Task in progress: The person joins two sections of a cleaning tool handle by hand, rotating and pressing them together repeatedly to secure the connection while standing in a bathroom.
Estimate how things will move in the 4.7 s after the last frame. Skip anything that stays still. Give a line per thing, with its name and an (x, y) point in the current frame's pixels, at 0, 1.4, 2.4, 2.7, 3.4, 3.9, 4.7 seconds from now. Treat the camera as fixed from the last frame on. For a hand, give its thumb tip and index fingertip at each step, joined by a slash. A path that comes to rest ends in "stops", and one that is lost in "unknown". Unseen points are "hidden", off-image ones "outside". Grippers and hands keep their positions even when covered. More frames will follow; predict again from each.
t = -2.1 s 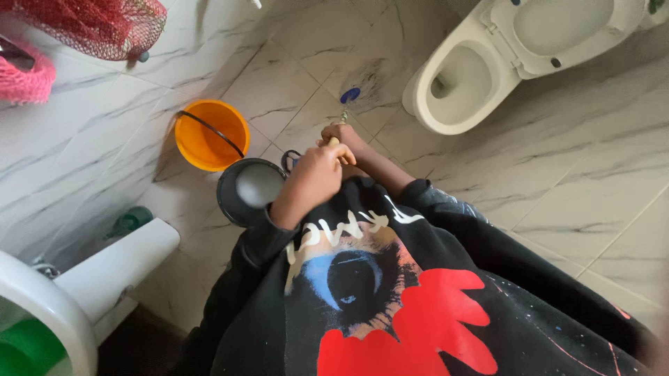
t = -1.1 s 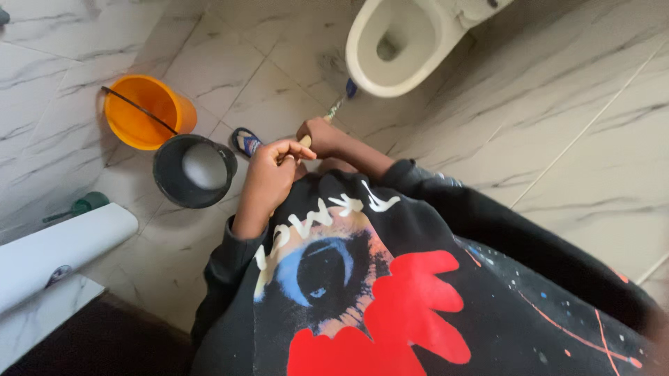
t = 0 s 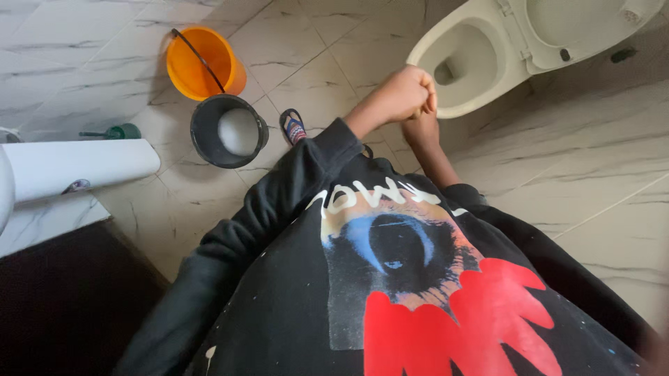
long-handled mop with blue head: (423, 108) (386, 114) (401, 130) (386, 116) (348, 15) outside outside
left hand: (421, 97)/(430, 106) (383, 92)/(392, 106) (343, 127)/(352, 128) (328, 109)/(340, 115) (327, 41)/(338, 59) (334, 1)/(340, 21) outside
right hand: (400, 106)/(405, 87) (379, 119)/(387, 119) (358, 138)/(365, 134) (339, 124)/(347, 124) (323, 48)/(330, 49) (315, 15)/(324, 19) outside

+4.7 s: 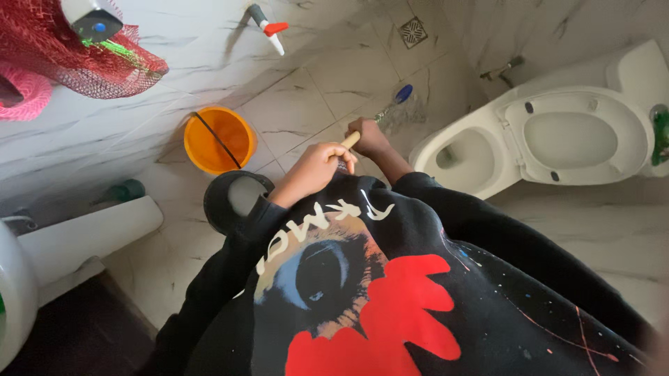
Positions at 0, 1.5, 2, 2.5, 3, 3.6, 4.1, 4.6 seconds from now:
long-handled mop with blue head: (377, 118) (318, 67) (302, 71) (310, 103) (322, 154) (289, 206) (316, 230) (384, 265)
left hand: (337, 158)/(348, 165) (297, 117)/(313, 116) (298, 120)/(317, 114) (296, 173)/(312, 168) (273, 207)/(288, 206) (241, 266)/(254, 267) (271, 267)/(282, 264) (346, 278)/(356, 277)
right hand: (345, 140)/(349, 136) (305, 111)/(308, 105) (296, 116)/(302, 112) (298, 142)/(304, 139) (300, 180)/(304, 174) (270, 211)/(279, 210) (296, 233)/(297, 225) (352, 253)/(355, 249)

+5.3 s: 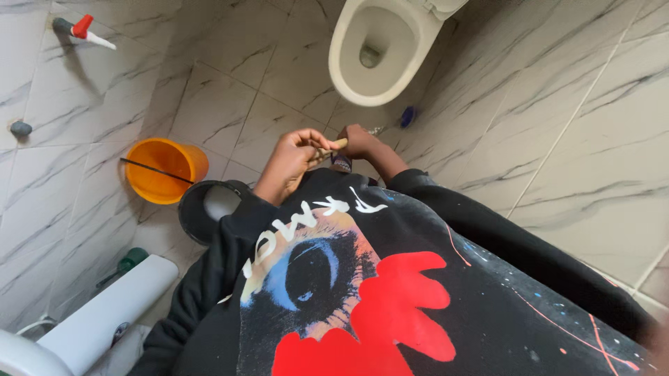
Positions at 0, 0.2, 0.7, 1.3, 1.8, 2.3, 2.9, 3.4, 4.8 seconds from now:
long-handled mop with blue head: (371, 132) (355, 140) (307, 136) (343, 86) (327, 8) outside (253, 78) (239, 105) (239, 59)
left hand: (318, 153)/(325, 147) (295, 153)/(306, 144) (269, 137)/(278, 134) (131, 202)/(133, 194) (111, 313)/(109, 304) (122, 292)/(120, 280) (220, 145)/(217, 136) (258, 160)/(236, 152) (235, 140)/(231, 148)
right hand: (336, 154)/(344, 150) (321, 155)/(328, 152) (311, 143)/(316, 143) (328, 50)/(334, 59) outside outside (257, 93)/(262, 94) (268, 171)/(263, 165) (251, 136)/(251, 133)

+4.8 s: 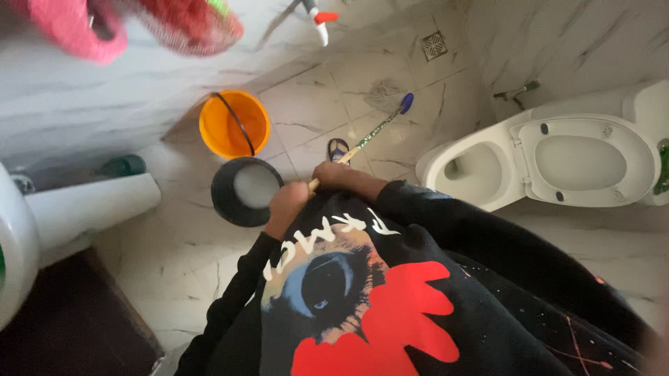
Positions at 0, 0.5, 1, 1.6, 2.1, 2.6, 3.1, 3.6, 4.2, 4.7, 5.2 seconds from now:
long-handled mop with blue head: (363, 143) (355, 111) (344, 75) (347, 57) (346, 49) (331, 86) (309, 145) (312, 155) (348, 130) (332, 147) (395, 143)
left hand: (312, 191)/(302, 192) (308, 171)/(305, 171) (313, 136)/(313, 138) (306, 95)/(301, 99) (302, 85)/(296, 87) (291, 133)/(291, 135) (263, 188)/(263, 188) (272, 205)/(270, 203) (292, 168)/(289, 169) (286, 201)/(286, 197) (340, 180)/(339, 179)
right hand: (320, 190)/(320, 187) (310, 169)/(304, 167) (308, 138)/(303, 133) (304, 112)/(309, 106) (304, 91)/(305, 90) (300, 131)/(300, 129) (280, 174)/(282, 172) (277, 200)/(279, 196) (293, 167)/(298, 167) (284, 198)/(287, 192) (338, 178)/(344, 172)

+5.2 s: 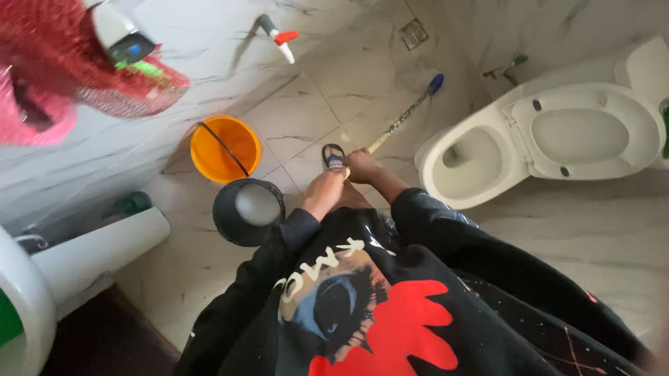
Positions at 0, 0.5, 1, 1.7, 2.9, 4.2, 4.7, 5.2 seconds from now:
long-handled mop with blue head: (392, 128) (328, 156) (307, 184) (388, 155) (349, 215) (426, 137) (326, 188) (318, 217)
left hand: (342, 178)/(341, 177) (274, 205)/(275, 205) (270, 248)/(265, 238) (352, 174)/(347, 174) (301, 271)/(301, 262) (374, 178)/(372, 178) (283, 212)/(283, 209) (281, 226)/(278, 222)
right hand: (340, 175)/(345, 168) (284, 198)/(284, 195) (278, 232)/(274, 226) (342, 166)/(347, 159) (306, 254)/(307, 247) (375, 173)/(375, 170) (298, 194)/(298, 187) (289, 205)/(293, 198)

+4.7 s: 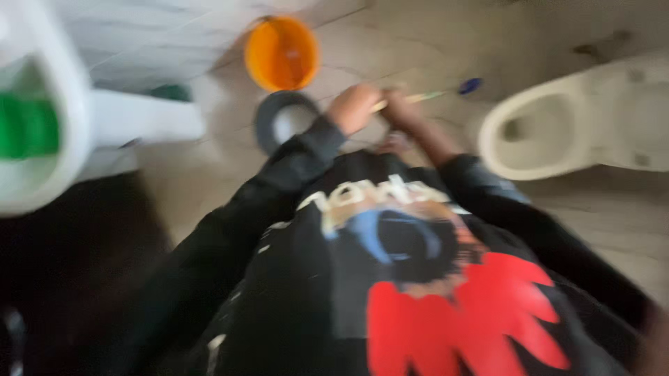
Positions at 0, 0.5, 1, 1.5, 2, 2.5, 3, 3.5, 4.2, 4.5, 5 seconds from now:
long-handled mop with blue head: (420, 97) (424, 106) (453, 99) (481, 104) (512, 115) (481, 134) (441, 154) (435, 150) (493, 137) (524, 116) (521, 115)
left hand: (373, 105)/(374, 102) (388, 98)/(387, 92) (436, 110)/(440, 102) (437, 95)/(443, 89) (458, 138)/(452, 141) (435, 155)/(437, 151) (439, 183)/(433, 174) (417, 175)/(419, 165) (440, 173)/(448, 153) (452, 188)/(465, 158) (426, 176)/(422, 161)
right hand: (379, 106)/(380, 99) (384, 96)/(390, 91) (409, 102)/(416, 96) (416, 99)/(416, 93) (447, 135)/(451, 132) (421, 146)/(429, 140) (405, 157)/(419, 159) (387, 164)/(391, 158) (428, 169)/(434, 166) (471, 142)/(476, 141) (461, 129)/(478, 135)

